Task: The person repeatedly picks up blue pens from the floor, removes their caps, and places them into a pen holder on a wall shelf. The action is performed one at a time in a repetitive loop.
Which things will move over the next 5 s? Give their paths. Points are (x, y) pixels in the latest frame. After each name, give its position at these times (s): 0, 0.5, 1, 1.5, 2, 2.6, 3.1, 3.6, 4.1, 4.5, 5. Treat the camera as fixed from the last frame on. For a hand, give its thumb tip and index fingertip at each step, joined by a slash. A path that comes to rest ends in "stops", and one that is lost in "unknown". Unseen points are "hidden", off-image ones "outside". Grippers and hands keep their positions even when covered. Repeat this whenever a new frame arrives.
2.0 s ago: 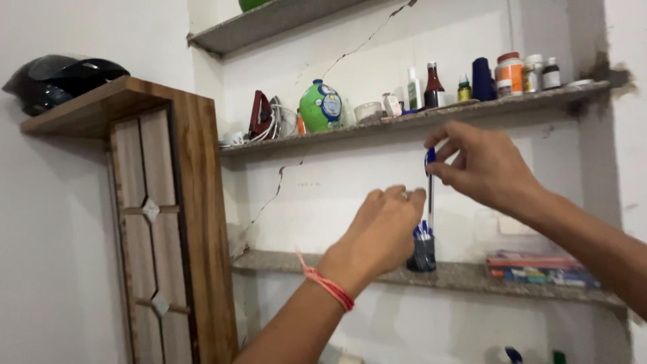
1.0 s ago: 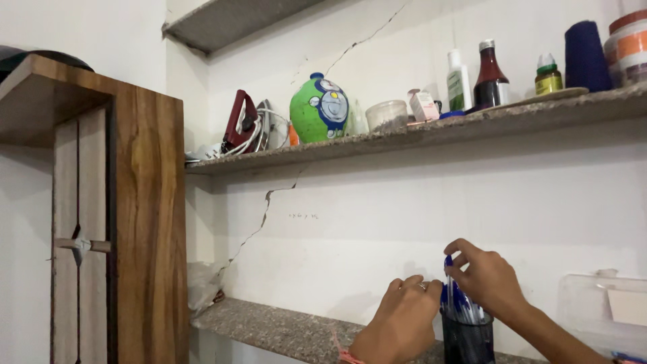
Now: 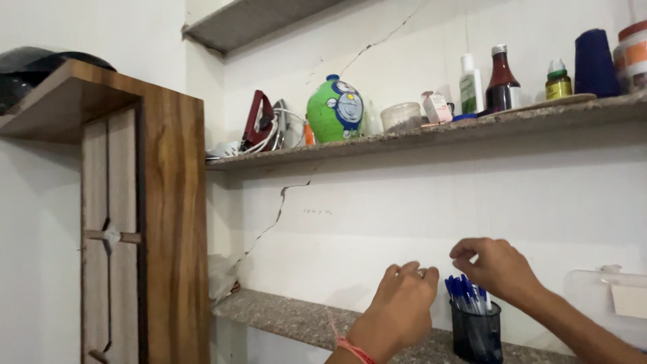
left hand: (418, 306)/(428, 281) (378, 280)/(395, 250) (335, 309)/(367, 239) unknown
right hand: (458, 264)/(455, 258) (413, 244)/(413, 231) (406, 251)/(394, 225) (550, 174)/(495, 144) unknown

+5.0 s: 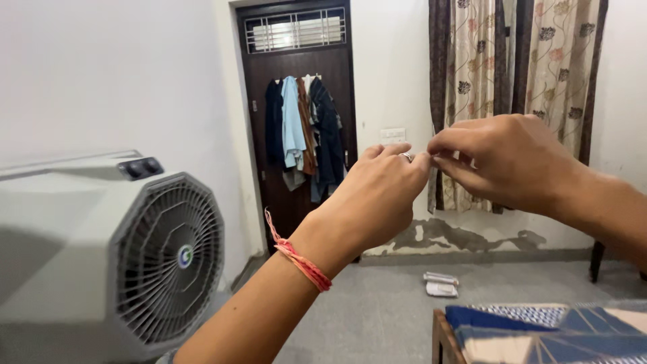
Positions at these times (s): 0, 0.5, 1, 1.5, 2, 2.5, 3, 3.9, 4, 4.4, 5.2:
left hand: (394, 189)/(415, 161) (358, 152)/(368, 134) (337, 138)/(344, 126) (343, 133)/(349, 121) (352, 122)/(357, 114) (364, 119)/(369, 115) (396, 124)/(401, 117) (455, 147)/(460, 142) (455, 156)/(462, 150) (457, 213)/(464, 208) (455, 319)/(459, 322)
right hand: (431, 167)/(432, 154) (377, 139)/(378, 132) (350, 127)/(351, 123) (353, 123)/(355, 119) (360, 113)/(362, 110) (372, 112)/(373, 110) (403, 117)/(406, 114) (463, 142)/(467, 139) (463, 151)/(466, 149) (461, 210)/(466, 209) (453, 314)/(458, 317)

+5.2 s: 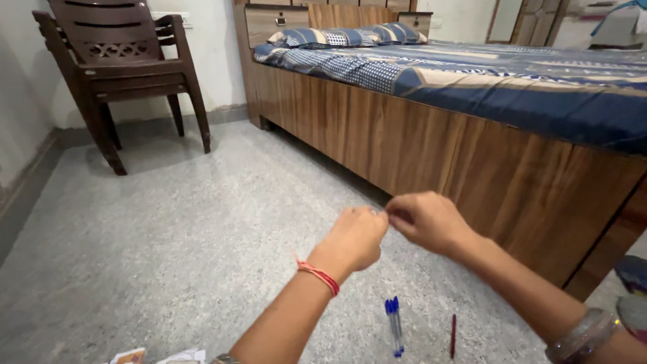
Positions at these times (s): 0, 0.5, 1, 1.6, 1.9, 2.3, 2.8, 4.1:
clear ballpoint pen with blue cap: (399, 324) (399, 324) (399, 324) (409, 315) (414, 316) (409, 275) (372, 238) outside
left hand: (370, 237)/(377, 228) (368, 281)/(372, 276) (355, 311)/(357, 307) (364, 320)/(364, 317) (369, 321)/(369, 317) (373, 303)/(373, 290) (360, 250)/(361, 235) outside
right hand: (392, 218)/(390, 212) (406, 279)/(407, 276) (417, 304)/(415, 303) (411, 314)/(414, 308) (416, 319)/(418, 304) (408, 285)/(412, 274) (373, 239)/(375, 233) outside

